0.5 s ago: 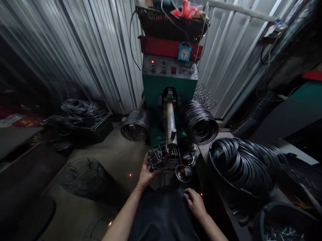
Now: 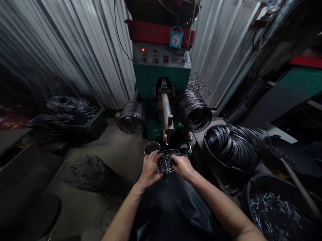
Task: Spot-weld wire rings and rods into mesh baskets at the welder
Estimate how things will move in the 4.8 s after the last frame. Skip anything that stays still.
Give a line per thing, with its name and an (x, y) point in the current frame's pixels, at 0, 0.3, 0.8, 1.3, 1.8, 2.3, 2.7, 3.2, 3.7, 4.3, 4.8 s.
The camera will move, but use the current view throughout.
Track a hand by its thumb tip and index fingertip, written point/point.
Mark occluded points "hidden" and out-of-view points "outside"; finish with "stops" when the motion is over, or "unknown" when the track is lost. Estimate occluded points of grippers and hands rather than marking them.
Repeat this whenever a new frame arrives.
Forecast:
round wire mesh basket: (167, 163) (169, 163) (170, 162) (167, 160) (165, 157) (166, 152) (166, 147) (162, 147) (160, 153) (168, 163) (170, 162)
short metal rods: hidden hidden hidden hidden hidden hidden hidden (194, 168) (184, 174) hidden hidden
left hand: (162, 171)/(162, 155) (162, 171)/(164, 154) (163, 168)/(163, 153) (161, 165)/(163, 152) (164, 158)/(164, 145) (164, 153)/(162, 142) (163, 148)/(160, 137) (158, 154)/(147, 142) (156, 161)/(145, 146) (163, 170)/(162, 154) (164, 170)/(165, 155)
right hand: (174, 166)/(170, 164) (174, 171)/(167, 167) (174, 169)/(168, 165) (171, 166)/(166, 163) (171, 156)/(167, 155) (171, 154)/(170, 148) (187, 173)/(186, 170) (195, 166)/(194, 164) (181, 176)/(179, 167) (172, 166)/(168, 165) (174, 168)/(168, 167)

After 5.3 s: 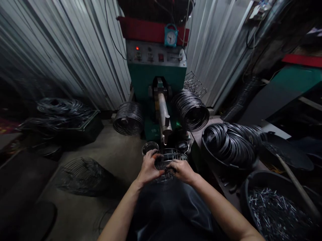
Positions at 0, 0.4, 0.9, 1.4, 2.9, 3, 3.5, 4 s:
round wire mesh basket: (167, 164) (165, 159) (164, 158) (164, 156) (165, 148) (164, 149) (161, 152) (170, 167)
left hand: (162, 169)/(162, 157) (161, 162)/(161, 149) (161, 159)/(162, 148) (162, 155)/(161, 145) (161, 152)/(158, 137) unknown
right hand: (170, 170)/(166, 168) (169, 161)/(165, 161) (170, 159)/(165, 158) (168, 155)/(164, 154) (194, 171)/(194, 169) (195, 168)/(195, 167) (194, 172)/(192, 171) (183, 177)/(179, 168)

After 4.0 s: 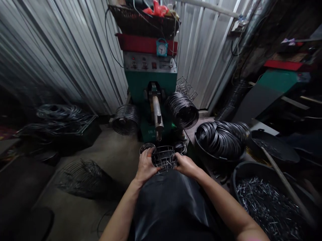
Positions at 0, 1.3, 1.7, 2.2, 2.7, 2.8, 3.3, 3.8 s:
round wire mesh basket: (164, 159) (159, 153) (158, 152) (158, 149) (159, 145) stops
short metal rods: hidden hidden hidden hidden (179, 166) (180, 170) (183, 171) (184, 171)
left hand: (161, 166)/(155, 147) (156, 158)/(155, 147) (157, 153)/(156, 142) (156, 150)/(155, 140) (156, 146)/(154, 137) (156, 146)/(153, 136) stops
right hand: (175, 167)/(172, 160) (162, 157)/(159, 156) (162, 151)/(159, 150) (162, 147)/(158, 146) (176, 163)/(176, 163) (177, 165)/(177, 165) (181, 163)/(181, 163) (180, 171)/(179, 170)

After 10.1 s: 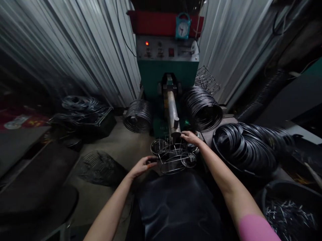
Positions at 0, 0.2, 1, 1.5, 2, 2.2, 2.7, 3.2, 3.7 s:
round wire mesh basket: (171, 156) (171, 156) (167, 163) (165, 159) (163, 164) (166, 168) (172, 197) (174, 198) (173, 192)
left hand: (156, 162)/(157, 158) (157, 164)/(157, 163) (92, 221)/(95, 218) (106, 215)/(103, 216) (126, 211)/(127, 210) (124, 186)/(129, 177) (158, 185)/(159, 175) (167, 199)/(161, 184) (149, 153)/(147, 148)
right hand: (178, 135)/(181, 139) (178, 140)/(181, 142) (164, 161)/(169, 160) (159, 160)/(163, 160) (161, 169)/(166, 168) (178, 171)/(182, 172) (197, 202)/(201, 205) (229, 146)/(231, 144) (230, 143)/(231, 145)

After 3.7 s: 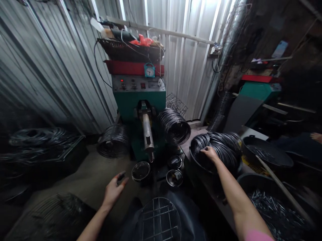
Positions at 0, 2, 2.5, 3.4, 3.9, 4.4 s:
round wire mesh basket: (159, 221) (159, 221) (159, 221) (158, 229) (158, 228) (154, 230)
large wire ring: hidden hidden hidden (199, 196) (162, 189) (145, 238)
right hand: (201, 150)/(203, 151) (184, 142)/(184, 144) (191, 144)/(189, 143) (207, 193)/(209, 185) (177, 206)/(179, 205) (159, 210)/(161, 215)

